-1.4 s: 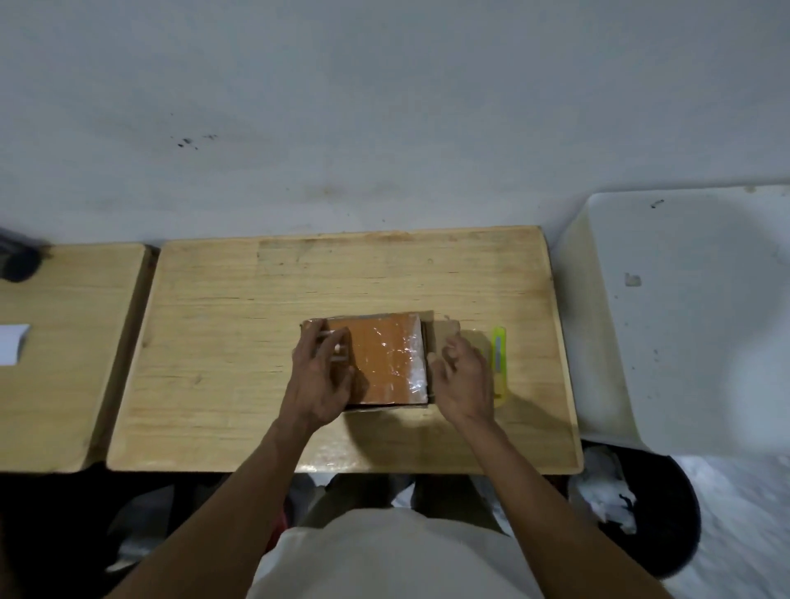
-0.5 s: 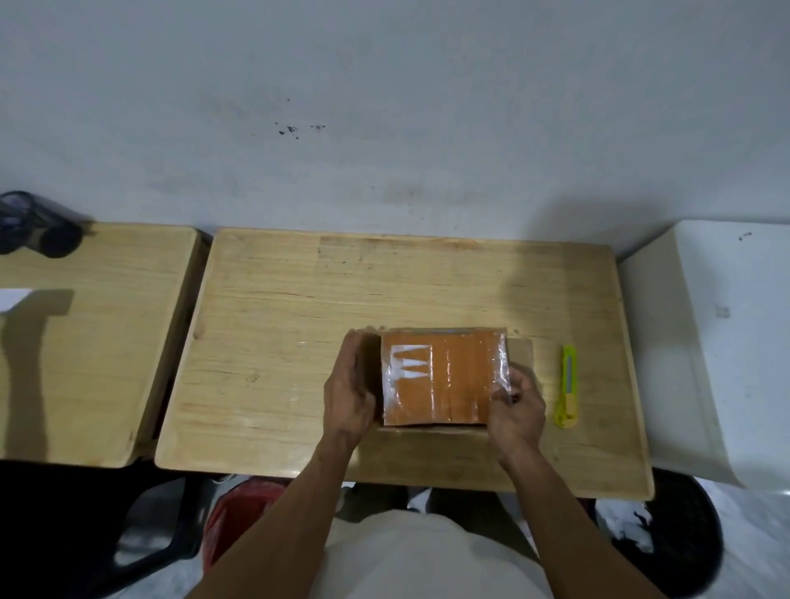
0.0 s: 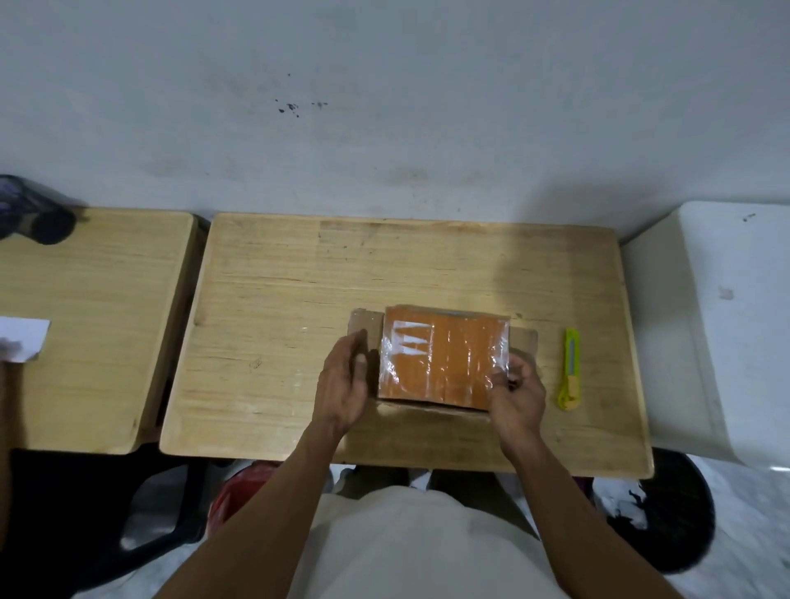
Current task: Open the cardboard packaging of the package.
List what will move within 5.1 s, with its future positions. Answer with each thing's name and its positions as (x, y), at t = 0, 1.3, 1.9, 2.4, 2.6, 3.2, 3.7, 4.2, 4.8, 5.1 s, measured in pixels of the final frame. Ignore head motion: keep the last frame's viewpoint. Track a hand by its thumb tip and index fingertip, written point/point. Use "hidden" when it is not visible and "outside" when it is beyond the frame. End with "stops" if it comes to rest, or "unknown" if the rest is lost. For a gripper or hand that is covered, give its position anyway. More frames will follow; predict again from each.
brown cardboard package with orange tape: (442, 361) (445, 331) (442, 345) (443, 353) (444, 355) (448, 359) (449, 358) (443, 350) stops
left hand: (363, 353)/(360, 332) (438, 331)/(414, 299) (433, 409)/(404, 359) (417, 413)/(372, 367) (414, 412)/(367, 370) (374, 381)/(336, 367) (386, 360)/(394, 379) (429, 392)/(414, 353) stops
right hand: (497, 370)/(504, 354) (470, 325)/(479, 304) (461, 411)/(483, 372) (469, 415)/(497, 380) (469, 417)/(497, 381) (523, 395)/(550, 379) (523, 372)/(513, 356) (459, 398)/(465, 364) (452, 408)/(463, 370) (453, 407)/(465, 366)

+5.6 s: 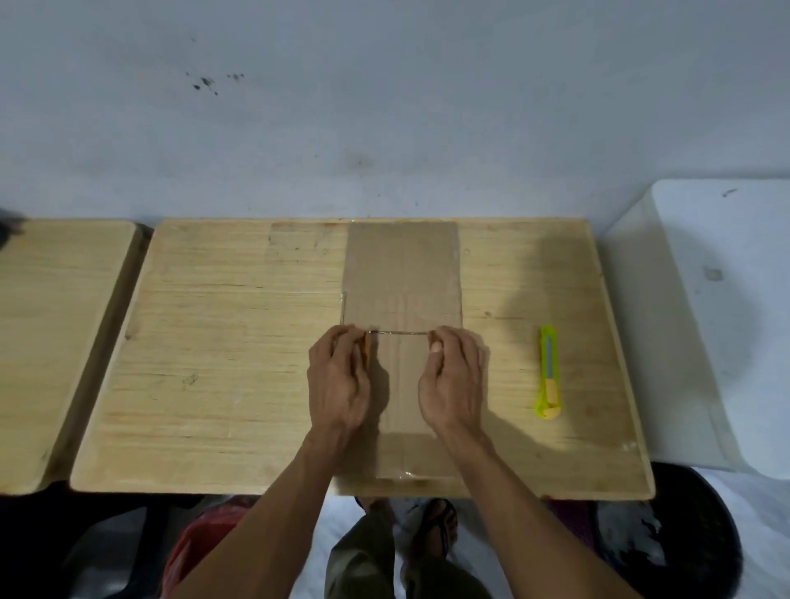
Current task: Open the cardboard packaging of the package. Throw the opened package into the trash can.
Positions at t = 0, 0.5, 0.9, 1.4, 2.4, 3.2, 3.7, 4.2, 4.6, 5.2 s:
brown cardboard package with orange tape: (401, 348) (402, 340) (402, 338) (401, 342) (401, 399) (402, 403) (403, 384) stops
left hand: (355, 348)/(357, 333) (359, 324)/(334, 291) (354, 318)/(331, 289) (362, 305)/(337, 285) (355, 295)/(379, 330) (390, 369)/(370, 331) (390, 360)/(368, 321) (389, 379)/(369, 339) stops
right hand: (442, 346)/(438, 330) (435, 332)/(467, 292) (434, 321)/(462, 293) (433, 320)/(455, 285) (439, 312)/(436, 316) (417, 374)/(434, 331) (420, 358)/(438, 316) (424, 375)/(439, 337) stops

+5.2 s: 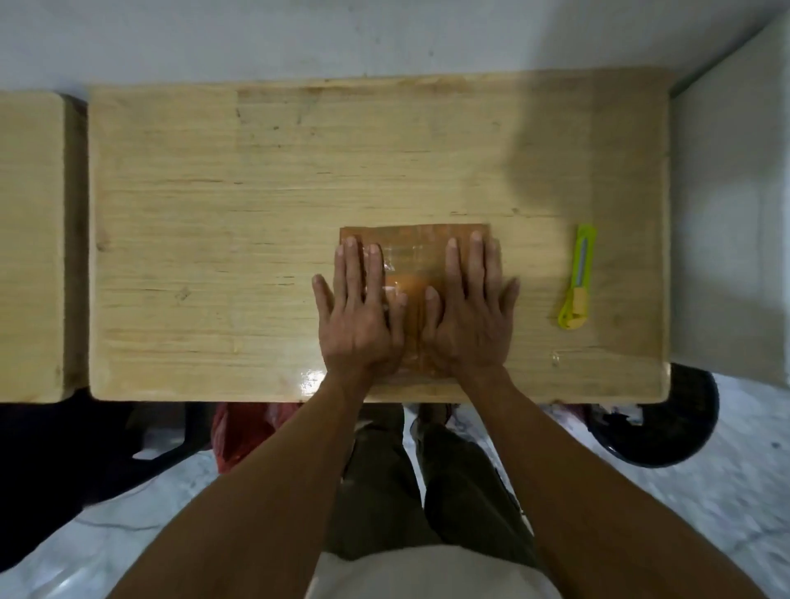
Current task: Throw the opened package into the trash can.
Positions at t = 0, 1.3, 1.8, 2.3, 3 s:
brown cardboard package with orange tape: (415, 304) (492, 544) outside outside outside
left hand: (400, 294)/(370, 248) (489, 484)/(488, 464) outside/(619, 572) (745, 584)/(756, 534) outside
right hand: (435, 289)/(462, 243) (574, 579)/(626, 552) outside outside outside

